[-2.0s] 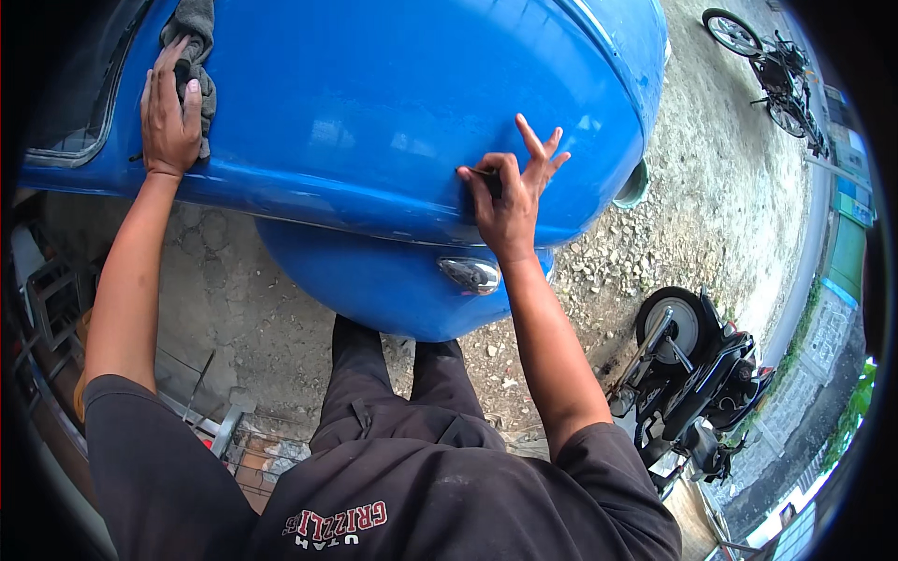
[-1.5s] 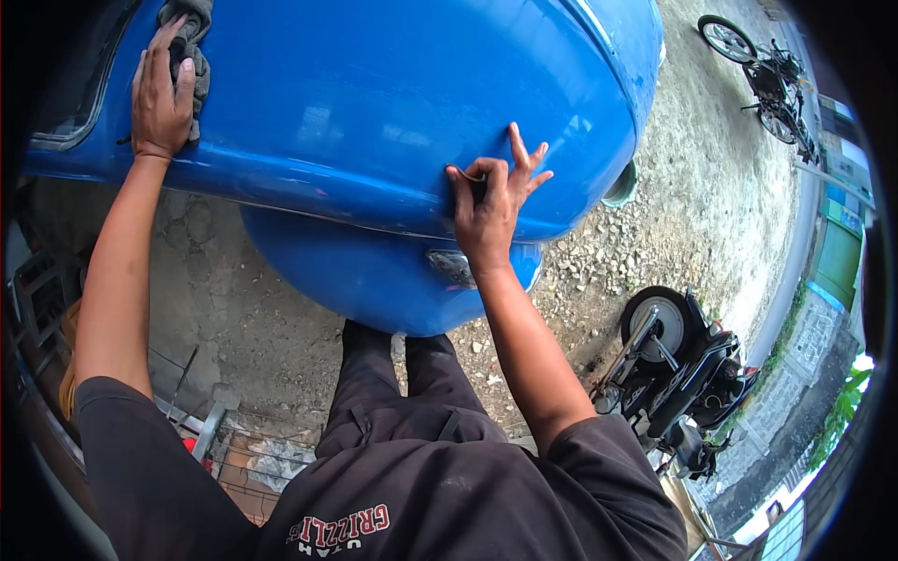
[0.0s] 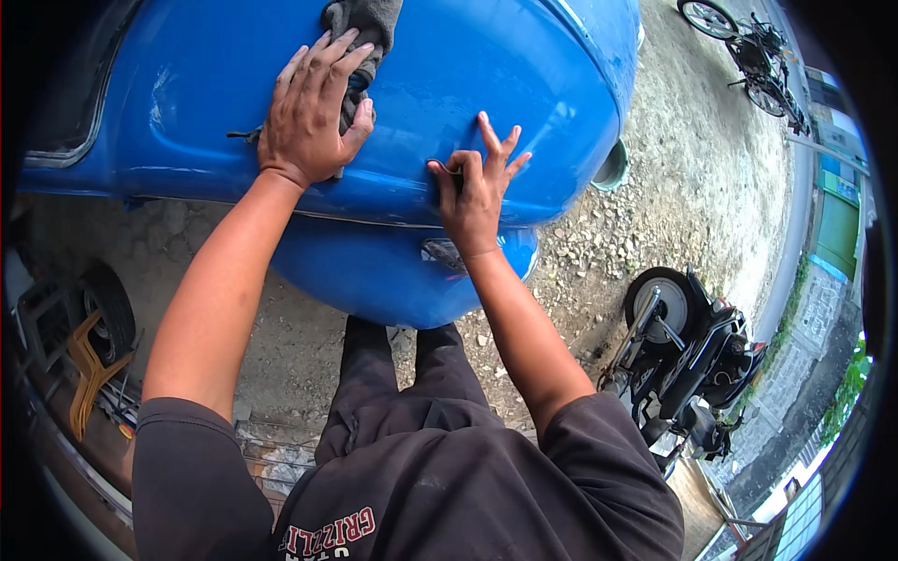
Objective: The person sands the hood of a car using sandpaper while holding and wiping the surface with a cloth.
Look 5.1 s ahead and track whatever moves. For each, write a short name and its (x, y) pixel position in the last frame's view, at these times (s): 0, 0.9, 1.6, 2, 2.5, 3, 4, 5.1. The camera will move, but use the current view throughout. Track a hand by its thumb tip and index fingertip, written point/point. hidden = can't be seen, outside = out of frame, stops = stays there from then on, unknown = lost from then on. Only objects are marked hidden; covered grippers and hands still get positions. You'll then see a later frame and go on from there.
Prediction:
dark gray cloth: (354, 67) (354, 69) (353, 70) (357, 72) (355, 75) (352, 72) (341, 68) (201, 92)
folded sandpaper: (456, 180) (471, 171) (470, 161) (458, 141) (469, 170) (451, 137) (545, 201) (496, 141)
left hand: (364, 94)/(372, 40) (362, 95)/(373, 42) (361, 93)/(367, 41) (362, 97)/(362, 38) (364, 99)/(363, 42) (361, 91)/(370, 39) (355, 86)/(367, 34) (211, 91)/(192, 69)
right hand: (427, 157)/(449, 158) (439, 159)/(460, 152) (444, 155)/(461, 148) (436, 144)/(453, 136) (438, 159)/(456, 149) (425, 139)/(448, 129) (577, 178)/(566, 175) (494, 151)/(504, 138)

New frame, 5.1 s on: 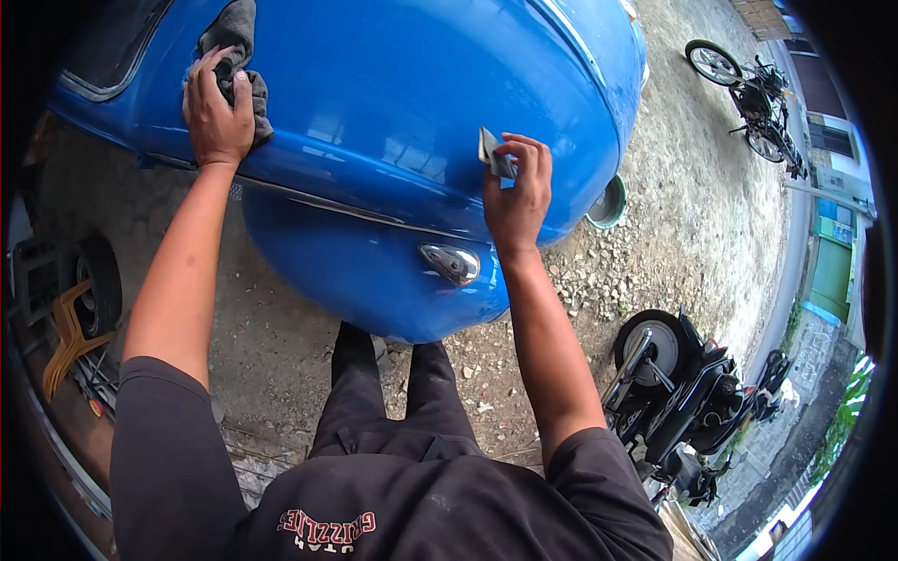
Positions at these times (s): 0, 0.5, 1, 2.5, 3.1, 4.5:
dark gray cloth: (234, 70) (236, 79) (234, 80) (371, 80) stops
folded sandpaper: (497, 154) (459, 178) (462, 188) (455, 159) (468, 172) (461, 173)
left hand: (243, 71)/(231, 47) (242, 72)/(231, 48) (239, 76)/(229, 51) (374, 107)/(387, 55) (365, 109)/(382, 56) (362, 113)/(380, 59)
right hand: (495, 166)/(505, 151) (458, 198)/(444, 158) (452, 203)/(445, 162) (441, 189)/(435, 145) (444, 189)/(437, 145) (450, 194)/(424, 151)

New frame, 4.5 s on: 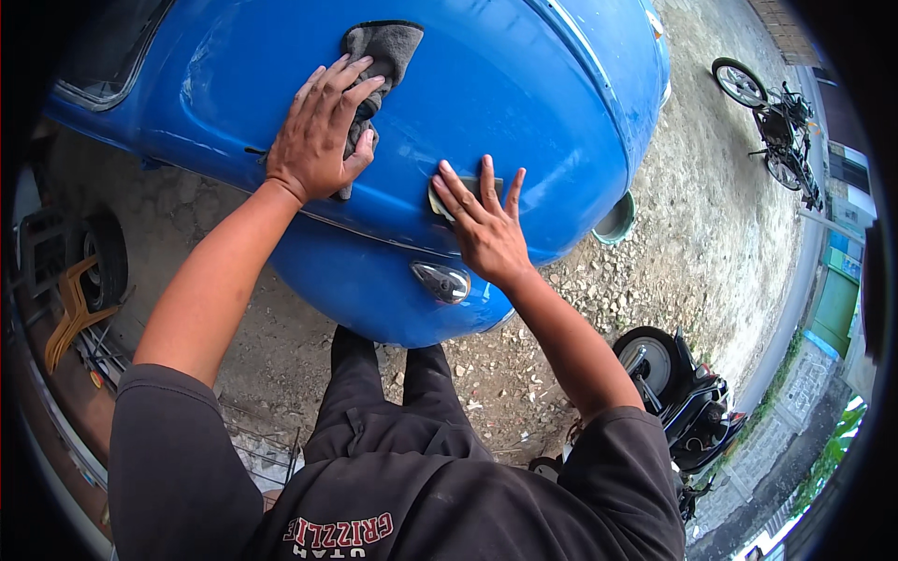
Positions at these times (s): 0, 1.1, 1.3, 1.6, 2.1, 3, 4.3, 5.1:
dark gray cloth: (368, 98) (369, 101) (370, 97) (462, 115) (538, 193) (223, 71) (228, 82) (236, 95)
folded sandpaper: (462, 195) (441, 176) (482, 198) (533, 307) (556, 353) (428, 160) (423, 123) (391, 153)
left hand: (364, 132)/(383, 78) (362, 128)/(381, 78) (367, 127)/(388, 73) (466, 188)/(495, 133) (517, 233)/(547, 212) (227, 60)/(217, 28) stops
right hand: (449, 214)/(426, 171) (436, 203)/(413, 160) (481, 224)/(474, 183) (548, 311)/(540, 290) (567, 351)/(568, 339) (420, 164)/(434, 131) (417, 118)/(438, 113) (394, 161)/(395, 131)

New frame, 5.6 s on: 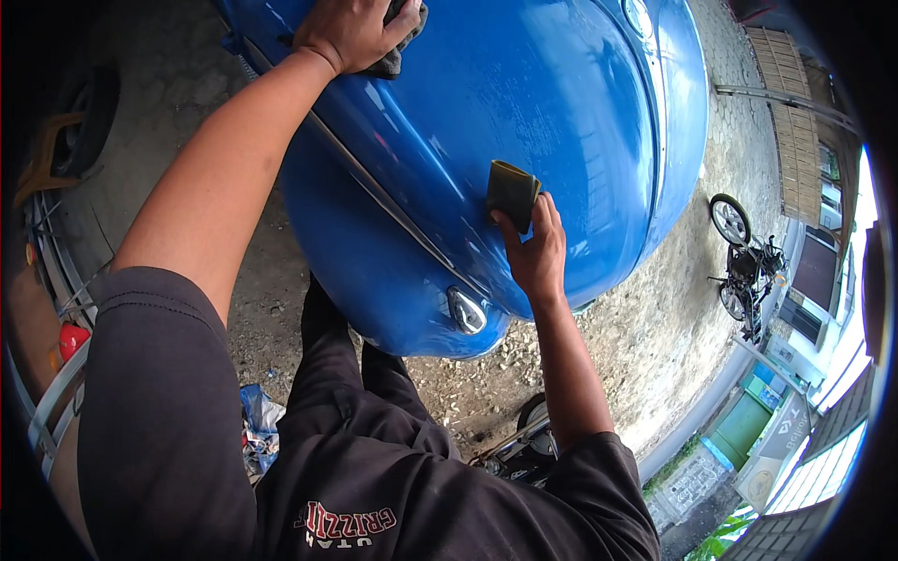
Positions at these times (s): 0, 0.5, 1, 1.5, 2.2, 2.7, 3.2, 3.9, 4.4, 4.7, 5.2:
dark gray cloth: (396, 36) (395, 37) (392, 43) (458, 84) (442, 82) (443, 74) (456, 70) (445, 72) (454, 72) (448, 73) (526, 227)
folded sandpaper: (512, 194) (498, 206) (485, 191) (477, 163) (462, 165) (475, 181) (494, 205) (476, 195) (483, 194) (490, 197) (578, 301)
left hand: outside outside outside (464, 91)/(481, 34) (455, 85)/(461, 28) (459, 85)/(450, 25) (465, 82)/(467, 18) (455, 81)/(461, 24) (465, 82)/(469, 19) (458, 80)/(462, 17) (499, 259)/(544, 232)
right hand: (497, 217)/(519, 208) (487, 206)/(507, 188) (489, 206)/(505, 188) (483, 188)/(498, 174) (479, 194)/(488, 173) (488, 200)/(494, 179) (497, 210)/(507, 191) (484, 205)/(493, 183) (490, 207)/(500, 189) (493, 216)/(508, 197) (570, 291)/(575, 289)

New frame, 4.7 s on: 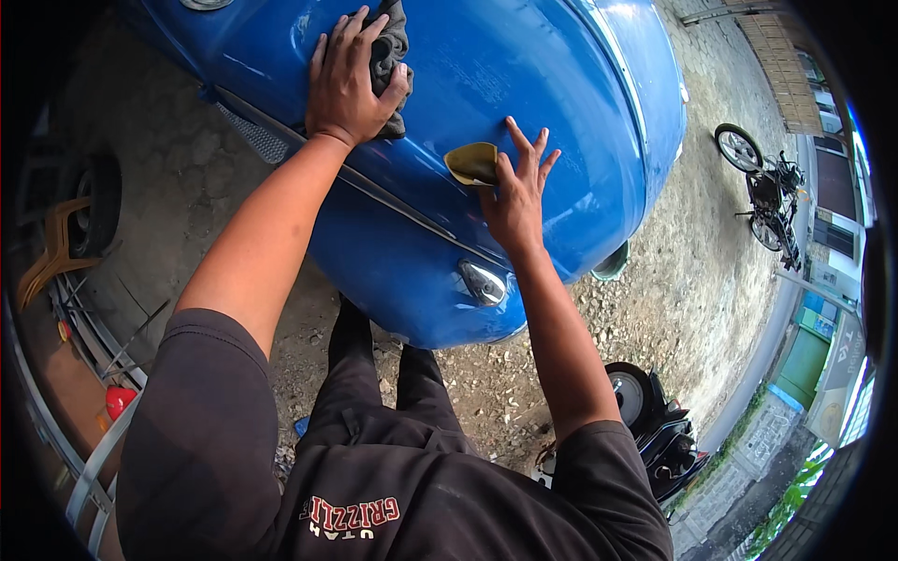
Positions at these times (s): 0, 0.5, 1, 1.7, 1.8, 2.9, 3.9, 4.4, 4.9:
dark gray cloth: (389, 62) (516, 183) (291, 20) (602, 119) (600, 134) (578, 115) outside outside outside
folded sandpaper: (473, 164) (595, 248) (577, 210) (577, 242) (574, 241) (564, 223) (565, 278) (566, 76) (512, 73)
left hand: (401, 65)/(383, 12) (501, 223)/(534, 183) (311, 20)/outside (613, 154)/(638, 132) (608, 161)/(632, 144) (573, 157)/(605, 126) (370, 1)/outside outside outside
right hand: (482, 182)/(489, 159) (583, 239)/(589, 237) (566, 203)/(588, 206) (565, 225)/(578, 217) (563, 224)/(576, 215) (558, 211)/(571, 207) (563, 276)/(562, 278) (568, 97)/(579, 65) (508, 89)/(520, 60)

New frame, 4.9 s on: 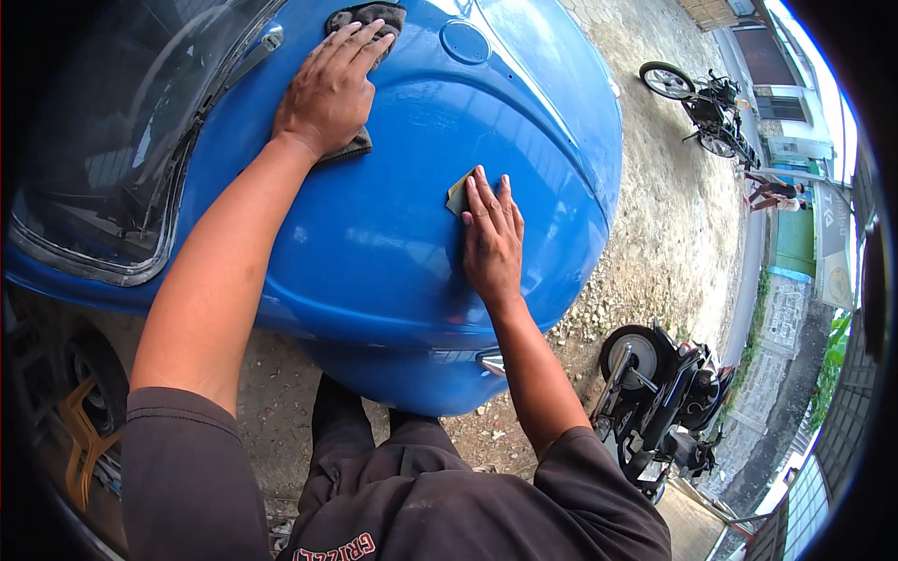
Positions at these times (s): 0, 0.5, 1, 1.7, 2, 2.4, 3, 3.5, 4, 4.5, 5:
dark gray cloth: (354, 67) (351, 66) (348, 64) (345, 63) (341, 59) (360, 52) (393, 48) (382, 49) stops
folded sandpaper: (469, 196) (503, 194) (473, 159) (480, 146) (450, 153) (440, 179) (470, 156) (424, 201) (449, 164) (433, 174) (406, 203)
right hand: (470, 214)/(472, 181) (504, 197)/(514, 197) (452, 185)/(467, 145) (444, 186)/(462, 140) (433, 187)/(446, 138) (428, 209)/(450, 160) (439, 191)/(459, 147) (410, 227)/(426, 173) (431, 202)/(449, 156) (414, 211)/(438, 159) (399, 235)/(412, 181)

